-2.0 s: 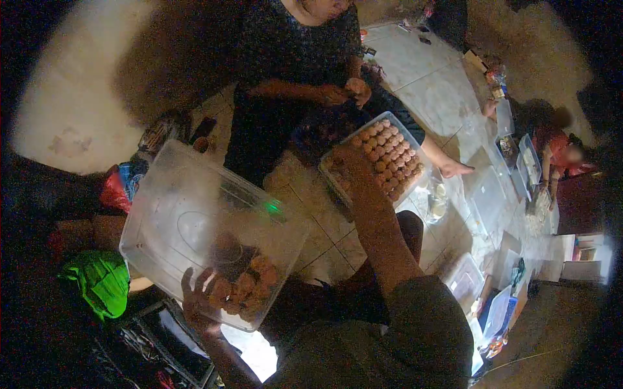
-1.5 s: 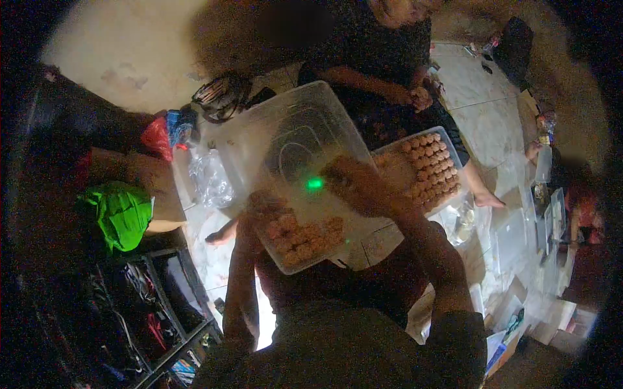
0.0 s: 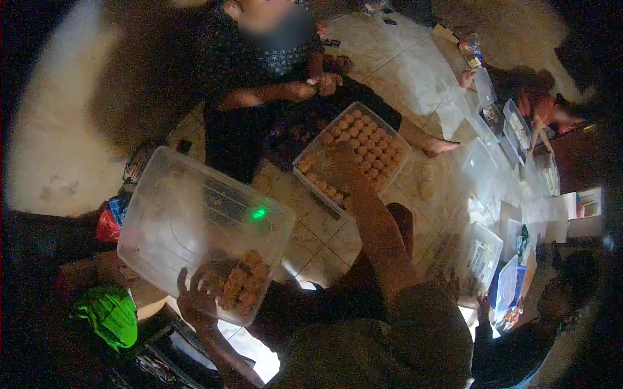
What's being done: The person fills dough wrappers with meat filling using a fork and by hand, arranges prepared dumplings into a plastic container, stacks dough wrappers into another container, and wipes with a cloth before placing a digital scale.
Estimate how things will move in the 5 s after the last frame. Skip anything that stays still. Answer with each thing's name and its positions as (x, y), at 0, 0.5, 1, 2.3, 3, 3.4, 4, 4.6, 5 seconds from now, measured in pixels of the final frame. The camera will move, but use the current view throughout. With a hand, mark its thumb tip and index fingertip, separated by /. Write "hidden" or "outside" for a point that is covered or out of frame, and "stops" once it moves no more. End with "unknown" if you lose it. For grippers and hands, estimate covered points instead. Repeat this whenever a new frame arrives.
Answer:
clear plastic container: (206, 233) (204, 239) (231, 214) (235, 214) (200, 234) (214, 216) (235, 207) (215, 218) (212, 218)
left hand: (180, 289)/(184, 268) (175, 294)/(184, 274) (211, 259)/(213, 247) (232, 263)/(222, 248) (176, 291)/(183, 266) (202, 259)/(199, 246) (240, 253)/(226, 237) (194, 266)/(194, 250) (185, 273)/(189, 253)
right hand: (327, 146)/(333, 139) (319, 135)/(327, 130) (306, 176)/(304, 162) (287, 235)/(275, 212) (327, 170)/(326, 161) (312, 170)/(309, 159) (276, 261)/(255, 251) (317, 147)/(319, 136) (323, 160)/(325, 151)

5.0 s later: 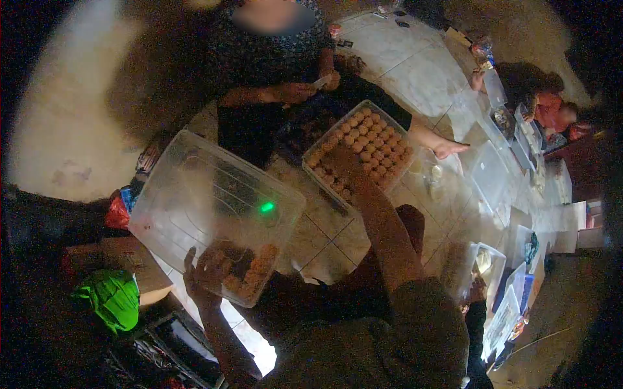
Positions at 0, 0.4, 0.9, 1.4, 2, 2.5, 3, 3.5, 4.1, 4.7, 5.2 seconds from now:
clear plastic container: (216, 214) (237, 198) (229, 197) (232, 181) (221, 203) (213, 215) (239, 194) (238, 191) (207, 206) (222, 198) (233, 196)
left hand: (186, 267)/(192, 248) (224, 238)/(228, 227) (196, 290)/(218, 234) (202, 295)/(225, 223) (201, 287)/(217, 260) (189, 266)/(197, 247) (183, 260)/(221, 221) (189, 264)/(215, 230) (185, 257)/(189, 241) (210, 243)/(213, 230) (195, 254)/(217, 229)
right hand: (332, 159)/(334, 150) (288, 189)/(280, 172) (284, 228)/(289, 217) (270, 237)/(264, 204) (313, 150)/(314, 132) (333, 158)/(333, 148) (263, 232)/(249, 227) (255, 253)/(254, 243) (351, 149)/(353, 145) (320, 162)/(313, 152) (263, 275)/(254, 264)

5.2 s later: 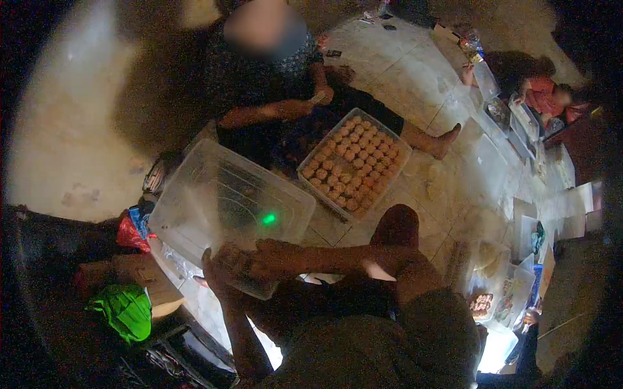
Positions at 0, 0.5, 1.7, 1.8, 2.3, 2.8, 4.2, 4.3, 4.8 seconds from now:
clear plastic container: (232, 214) (226, 219) (198, 240) (197, 238) (234, 200) (353, 171) (572, 180) (575, 181) (595, 175)
left hand: (199, 268)/(219, 245) (204, 262)/(213, 251) (177, 284)/(186, 269) (177, 281)/(186, 266) (196, 251)/(201, 234) (279, 198)/(281, 182) (291, 321)/(274, 327) (347, 272)/(325, 287) (516, 58)/(509, 65)
right hand: (262, 285)/(254, 276) (265, 240)/(256, 219) (347, 129)/(350, 129) (359, 134)/(357, 135) (372, 187)/(355, 185) (424, 201)/(409, 199) (590, 240)/(574, 252) (590, 237)/(578, 249) (606, 218)/(595, 231)

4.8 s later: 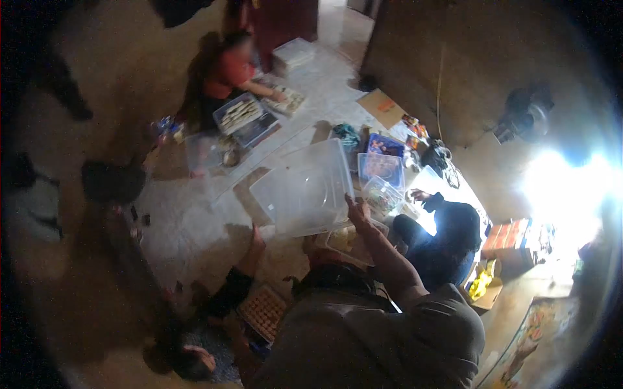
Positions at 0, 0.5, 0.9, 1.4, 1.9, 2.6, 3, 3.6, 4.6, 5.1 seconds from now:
clear plastic container: (307, 189) (324, 108) (368, 81) (399, 90) (404, 90) (407, 88) (398, 106) (397, 109) (397, 105) (406, 103)
forks and utensils: hidden hidden hidden hidden hidden hidden hidden (354, 145) (390, 94) (395, 91)
left hand: (235, 300)/(239, 303) (249, 197)/(249, 203) (234, 137)/(233, 139) (313, 33)/(310, 35) (379, 30)/(376, 33) (413, 74)/(412, 75) (398, 91)/(396, 94) (397, 94)/(395, 96) (400, 92)/(399, 94) (405, 91)/(404, 93)
right hand: (346, 195)/(351, 202) (354, 120)/(353, 131) (390, 96)/(386, 106) (407, 100)/(401, 108) (396, 95)/(389, 99) (388, 93)/(383, 94) (354, 133)/(349, 136) (355, 141)/(349, 141) (390, 111)/(390, 112) (377, 135)/(370, 137)

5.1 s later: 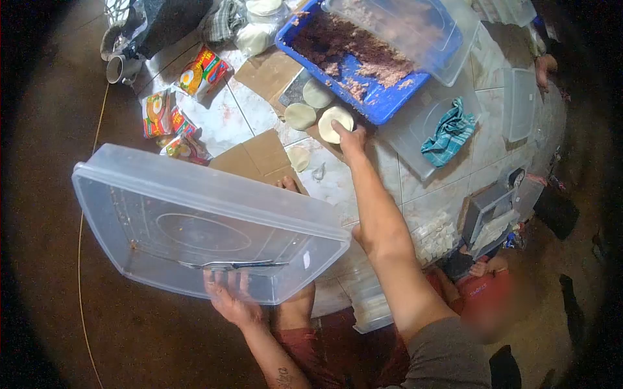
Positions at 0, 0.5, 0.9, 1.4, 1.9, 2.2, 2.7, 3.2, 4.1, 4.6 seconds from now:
clear plastic container: (206, 226) (208, 222) (199, 226) (211, 236) (239, 214) (225, 223) (235, 224) (251, 219) (283, 163) (315, 91)
clear plastic lid: (409, 31) (409, 31) (409, 31) (409, 31) (409, 31) (409, 31) (409, 31) (409, 31) (410, 6) (427, 57)
forks and utensils: (234, 264) (234, 264) (225, 267) (236, 269) (241, 250) (246, 260) (243, 264) (248, 260) (269, 234) (306, 155)
stack of round dough wrappers: (335, 124) (313, 100) (314, 114) (301, 130) (258, 271) (210, 244) (208, 241) (216, 233) (238, 184) (294, 91)
loose dough wrapper: (299, 158) (299, 158) (299, 158) (299, 158) (299, 158) (299, 158) (300, 146) (314, 194) (303, 129) (381, 55)
left hand: (212, 285)/(208, 268) (210, 285)/(206, 268) (205, 288)/(202, 272) (214, 295)/(210, 279) (230, 272)/(228, 260) (221, 277)/(221, 266) (221, 270)/(219, 260) (225, 276)/(223, 264) (252, 235)/(250, 226) (303, 142)/(302, 140)
right hand: (334, 121)/(349, 123) (314, 100)/(323, 98) (310, 113)/(331, 108) (297, 134)/(318, 122) (263, 284)/(258, 240) (255, 301)/(244, 274) (292, 161)/(294, 150) (332, 223)/(334, 215) (460, 77)/(453, 81) (449, 183)/(448, 173)

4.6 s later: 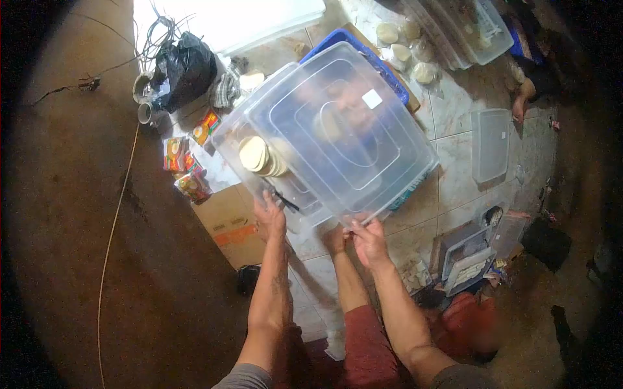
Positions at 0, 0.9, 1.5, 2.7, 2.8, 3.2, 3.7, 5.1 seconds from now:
clear plastic container: (277, 156) (303, 153) (302, 154) (261, 5) (263, 6) outside outside outside
clear plastic lid: (341, 132) (306, 146) (303, 148) outside (266, 0) outside outside outside
forks and utensils: (282, 197) hidden hidden (210, 5) (219, 0) hidden hidden hidden
stack of round dough wrappers: (262, 157) (276, 148) (277, 149) outside outside outside hidden outside
loose dough wrapper: (329, 124) hidden hidden (288, 3) (286, 8) hidden hidden (270, 4)
teal striped cloth: (409, 192) (409, 192) (409, 192) (409, 192) (409, 192) (409, 192) (409, 192) (400, 118)
clear lidded plastic box: (380, 178) (380, 178) (380, 178) (380, 178) (380, 178) (380, 178) (380, 178) (348, 69)
left hand: (265, 191)/(266, 189) (280, 190)/(280, 191) (277, 188)/(272, 185) (143, 91)/(147, 91) (148, 136)/(149, 141) (176, 219)/(171, 232) (188, 190)/(188, 200) (210, 24)/(200, 30)
right hand: (355, 221)/(358, 214) (326, 222)/(334, 224) (364, 147)/(371, 149) (282, 18)/(280, 32) (273, 19)/(273, 33) (242, 17)/(240, 29) (388, 205)/(393, 210) (393, 147)/(400, 140)

